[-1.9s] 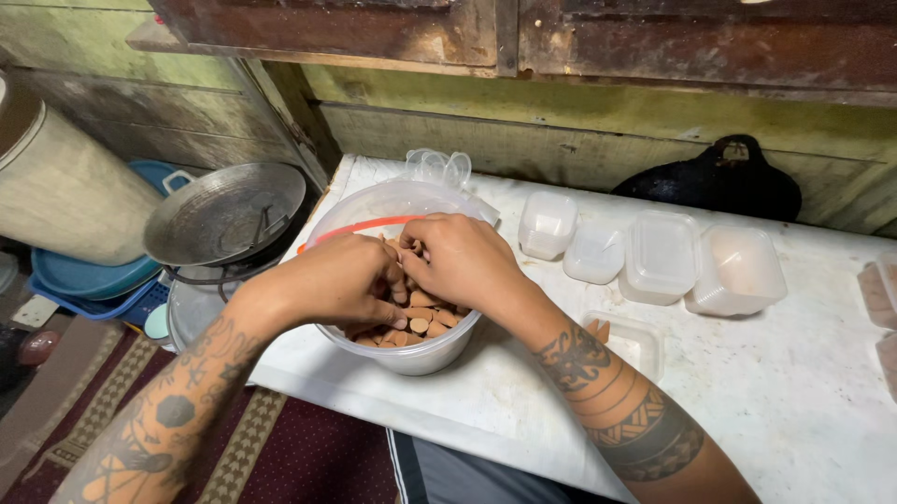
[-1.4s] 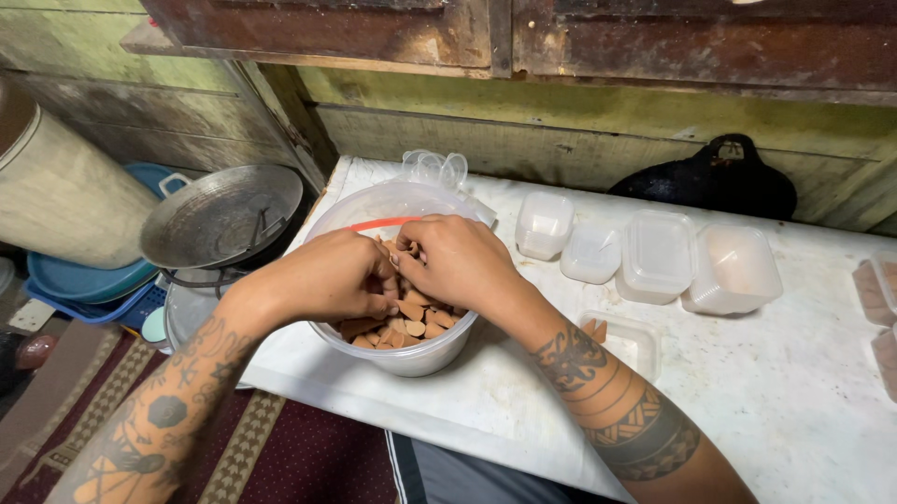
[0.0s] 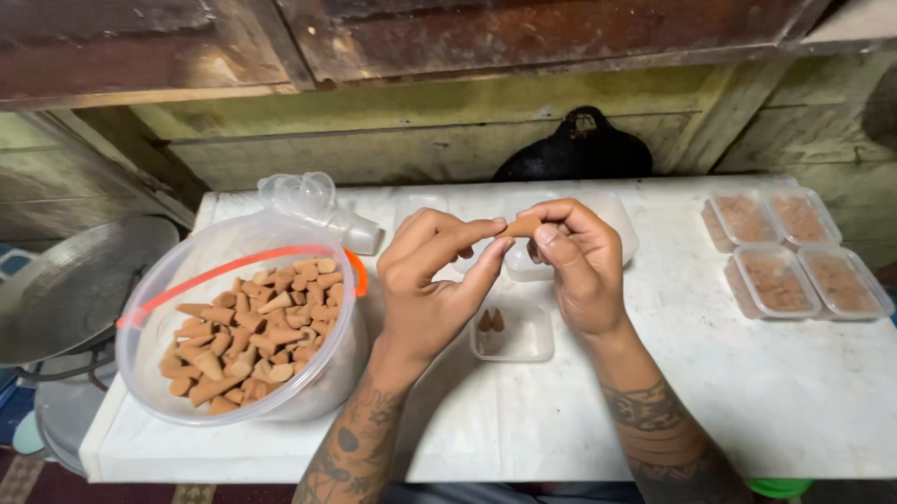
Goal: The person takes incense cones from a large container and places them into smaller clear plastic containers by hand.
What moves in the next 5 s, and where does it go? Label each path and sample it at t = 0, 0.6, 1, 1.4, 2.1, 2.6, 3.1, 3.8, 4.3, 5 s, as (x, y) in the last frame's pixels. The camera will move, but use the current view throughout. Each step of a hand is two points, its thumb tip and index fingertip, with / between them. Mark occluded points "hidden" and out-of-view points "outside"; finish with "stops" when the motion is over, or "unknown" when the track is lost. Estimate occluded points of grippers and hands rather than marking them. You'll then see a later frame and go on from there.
brown incense cone: (520, 227) (523, 274) (527, 276) (528, 278) (528, 279) (527, 274) (527, 275) (522, 278) (520, 286) (519, 285)
left hand: (502, 238)/(501, 220) (506, 276)/(506, 262) (505, 278)/(509, 270) (506, 280)/(510, 272) (506, 278)/(504, 264) (502, 277)/(504, 269) (509, 282)/(506, 257) (522, 298)/(505, 255) (519, 298)/(515, 275) (514, 299)/(510, 274)
right hand: (544, 229)/(524, 212) (535, 282)/(535, 271) (542, 281)/(541, 271) (542, 286)/(542, 274) (542, 286)/(544, 274) (542, 285)/(544, 273) (539, 285)/(537, 280) (554, 281)/(533, 284) stops

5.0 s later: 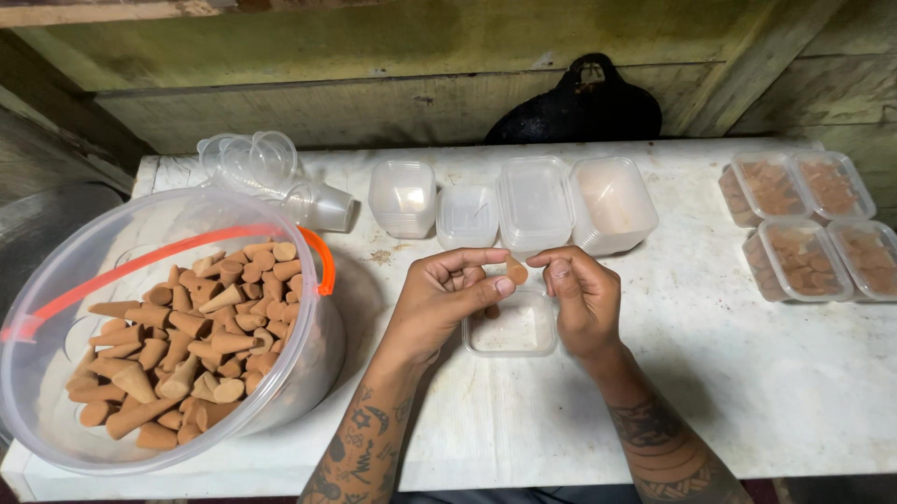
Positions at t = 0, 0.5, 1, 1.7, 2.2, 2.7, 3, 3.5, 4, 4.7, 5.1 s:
brown incense cone: (516, 270) (516, 271) (516, 268) (516, 271) (523, 276) (523, 275) (534, 274) (527, 275) (519, 282) stops
left hand: (511, 287)/(505, 257) (517, 298)/(506, 250) (517, 289)/(507, 253) (516, 278)/(518, 266) (516, 282)/(517, 273) (515, 283)/(519, 276) (494, 261)/(484, 234) (519, 287)/(512, 257) (523, 293)/(510, 274) (516, 293)/(506, 276) (515, 293)/(505, 273)
right hand: (559, 261)/(531, 264) (559, 259)/(531, 265) (559, 258)/(530, 265) (522, 292)/(529, 247) (521, 283)/(524, 268) (521, 285)/(527, 271) (529, 283)/(537, 272) (524, 284)/(534, 272) (521, 288)/(529, 277) stops

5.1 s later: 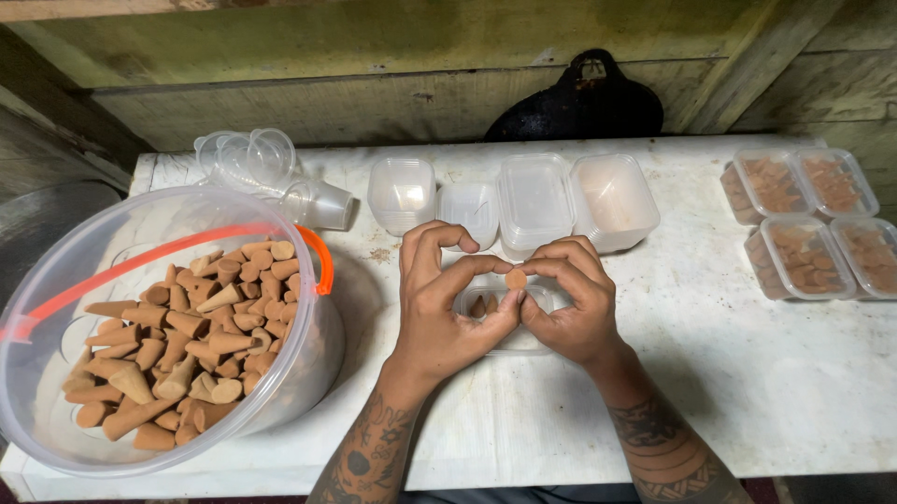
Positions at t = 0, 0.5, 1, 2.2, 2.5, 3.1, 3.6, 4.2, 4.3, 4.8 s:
left hand: (516, 292)/(505, 271) (508, 284)/(502, 265) (508, 291)/(505, 271) (514, 287)/(504, 269) (515, 287)/(505, 262) (491, 275)/(508, 249) (523, 284)/(516, 264) stops
right hand: (518, 284)/(519, 272) (524, 281)/(540, 253) (545, 278)/(561, 241) (517, 279)/(523, 267) (519, 279)/(526, 267) (525, 280)/(534, 273) (523, 288)/(531, 278) stops

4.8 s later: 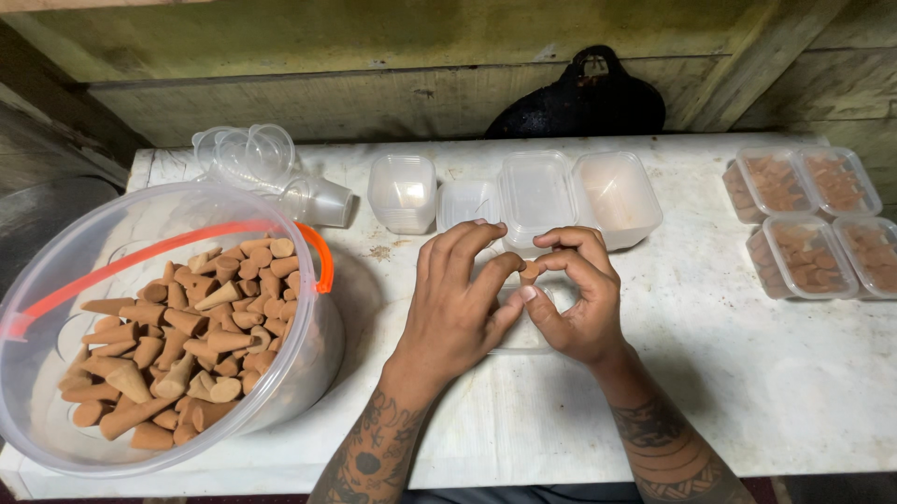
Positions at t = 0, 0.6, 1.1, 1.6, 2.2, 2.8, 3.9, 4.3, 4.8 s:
left hand: (528, 285)/(518, 263) (528, 287)/(517, 265) (529, 287)/(518, 265) (528, 288)/(517, 265) (532, 296)/(512, 255) (535, 301)/(515, 254) (518, 289)/(516, 258) (524, 285)/(505, 262) (521, 277)/(509, 271)
right hand: (523, 285)/(531, 277) (523, 286)/(533, 276) (523, 286)/(533, 277) (524, 286)/(532, 278) (562, 267)/(538, 264) (556, 266)/(537, 263) (520, 276)/(534, 266) (533, 266)/(541, 258) (534, 270)/(540, 255)

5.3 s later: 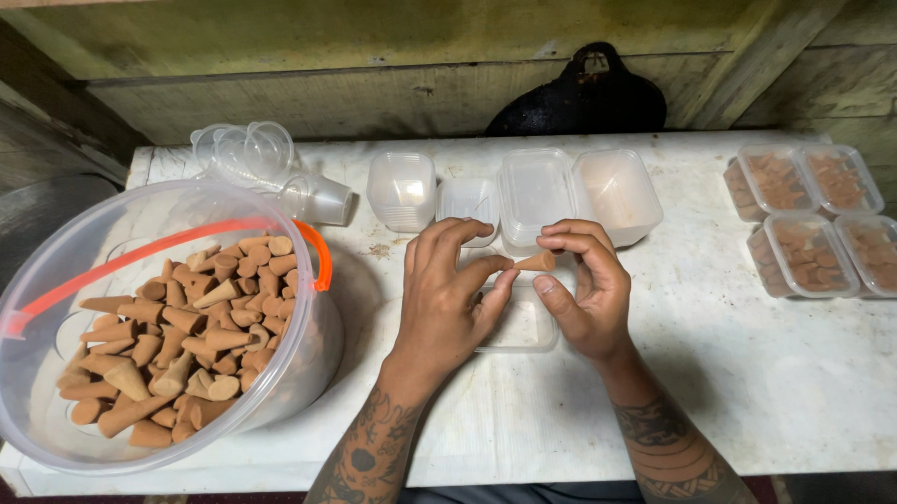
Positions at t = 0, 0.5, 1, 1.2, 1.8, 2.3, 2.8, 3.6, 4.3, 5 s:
left hand: (513, 270)/(507, 269) (508, 265)/(501, 267) (510, 267)/(506, 266) (514, 268)/(507, 265) (512, 268)/(511, 262) (512, 268)/(510, 264) (509, 268)/(505, 268) (501, 270)/(494, 265) (523, 285)/(515, 238) (522, 286)/(503, 240)
right hand: (535, 274)/(541, 241) (548, 260)/(546, 245) (556, 253)/(544, 242) (558, 252)/(545, 244) (563, 250)/(547, 249) (566, 250)/(543, 247) (566, 259)/(548, 235) (547, 275)/(537, 261) (540, 280)/(536, 272) (565, 259)/(531, 261)

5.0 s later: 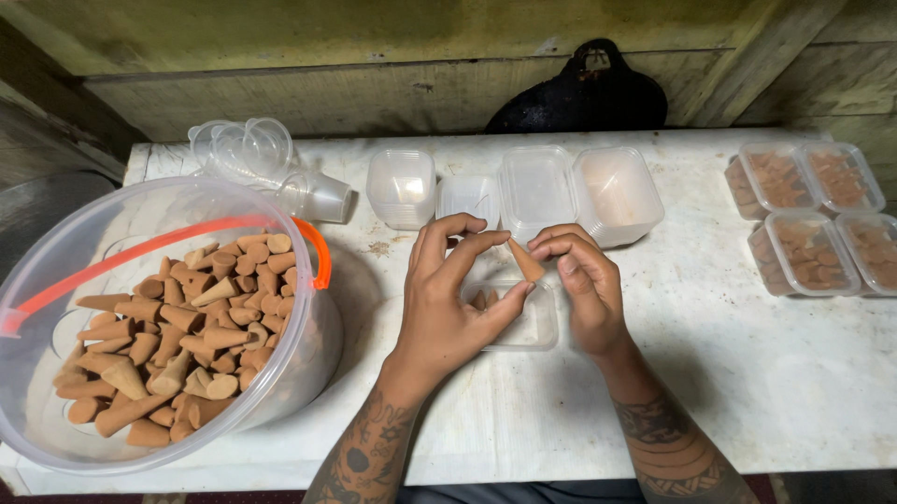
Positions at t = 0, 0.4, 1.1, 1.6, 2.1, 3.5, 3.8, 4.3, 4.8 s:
brown incense cone: (526, 262) (520, 281) (497, 257) (495, 260) (514, 262) (529, 261) (526, 263) stops
left hand: (523, 284)/(504, 237) (512, 293)/(519, 263) (488, 265)/(508, 260) (490, 268)/(514, 245) (514, 286)/(503, 246) (523, 288)/(518, 241) (526, 283)/(516, 258) (518, 279)/(507, 266) (514, 278)/(503, 265)
right hand: (566, 257)/(532, 259) (580, 242)/(538, 252) (575, 243)/(536, 253) (573, 243)/(536, 252) (574, 242)/(537, 252) (528, 258)/(534, 251) (534, 259)/(534, 249) stops

